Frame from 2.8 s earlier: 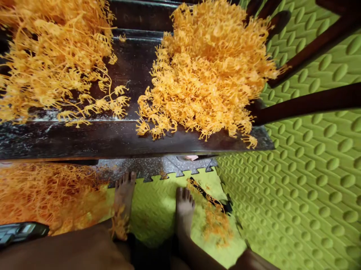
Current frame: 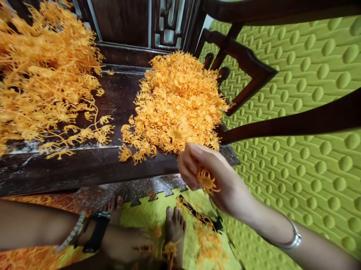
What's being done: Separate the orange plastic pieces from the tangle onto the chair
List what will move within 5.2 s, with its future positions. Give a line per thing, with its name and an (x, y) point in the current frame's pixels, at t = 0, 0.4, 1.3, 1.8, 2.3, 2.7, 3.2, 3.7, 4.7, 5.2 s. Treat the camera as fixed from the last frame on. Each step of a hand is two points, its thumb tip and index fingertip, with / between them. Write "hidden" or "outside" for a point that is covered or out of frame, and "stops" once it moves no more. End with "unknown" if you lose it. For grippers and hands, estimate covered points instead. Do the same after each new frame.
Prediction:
handful of orange plastic flower pieces: (206, 180) (203, 190) hidden hidden hidden hidden hidden hidden hidden hidden
small orange plastic sprig: hidden hidden hidden (226, 175) (186, 148) (175, 151) (184, 173) (214, 148) (193, 161) (196, 171)
right hand: (191, 142)/(199, 171) (189, 151)/(179, 182) unknown

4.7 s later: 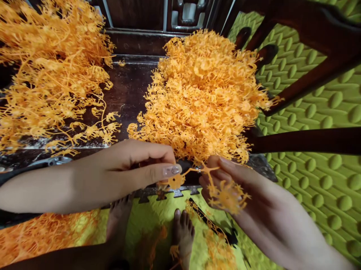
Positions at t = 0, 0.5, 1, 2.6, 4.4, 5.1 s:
small orange plastic sprig: (217, 187) (222, 205) (227, 225) (244, 170) hidden hidden
tangle of long orange plastic stems: hidden hidden hidden (160, 258) (160, 258) outside

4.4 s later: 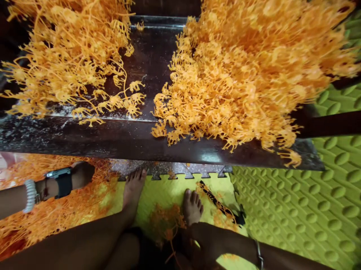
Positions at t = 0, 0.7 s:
tangle of long orange plastic stems: (169, 229) (171, 243)
left hand: (147, 181)/(146, 173) (147, 223)/(159, 185)
right hand: outside/(189, 258) (179, 249)/(182, 245)

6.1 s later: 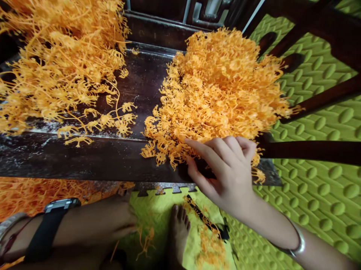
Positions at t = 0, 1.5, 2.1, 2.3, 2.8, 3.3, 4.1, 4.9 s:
tangle of long orange plastic stems: hidden (168, 268) (200, 224) (198, 228) (160, 241) (179, 260) (188, 213) (190, 207)
right hand: (191, 156)/(187, 142) (210, 128)/(210, 127) (203, 143)/(190, 137) (195, 145)/(190, 138) (181, 156)/(183, 152) (186, 148)/(185, 151) (193, 148)/(195, 158) (225, 167)/(212, 170)

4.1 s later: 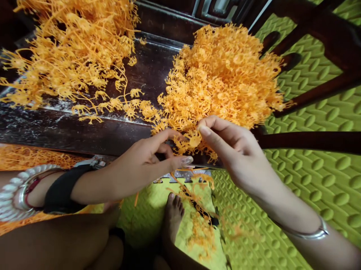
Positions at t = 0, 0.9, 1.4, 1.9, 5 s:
tangle of long orange plastic stems: (189, 180) (191, 176) (179, 198) (158, 209) hidden
left hand: (189, 156)/(182, 143) (178, 148)/(174, 136) (181, 185)/(176, 181) (162, 196)/(131, 209) unknown
right hand: (198, 126)/(198, 136) (223, 146)/(212, 148) (193, 155)/(197, 167) (164, 172)/(176, 198) (167, 203)/(162, 192)

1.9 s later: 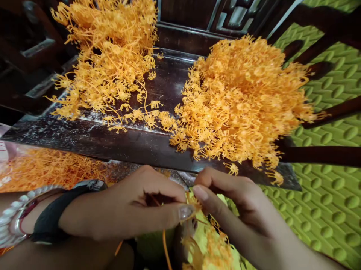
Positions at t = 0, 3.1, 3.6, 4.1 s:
tangle of long orange plastic stems: (186, 225) hidden (162, 239) (202, 220)
right hand: (190, 186)/(202, 215) (179, 215)/(174, 203) (188, 219)/(179, 204) (201, 211)/(189, 188)

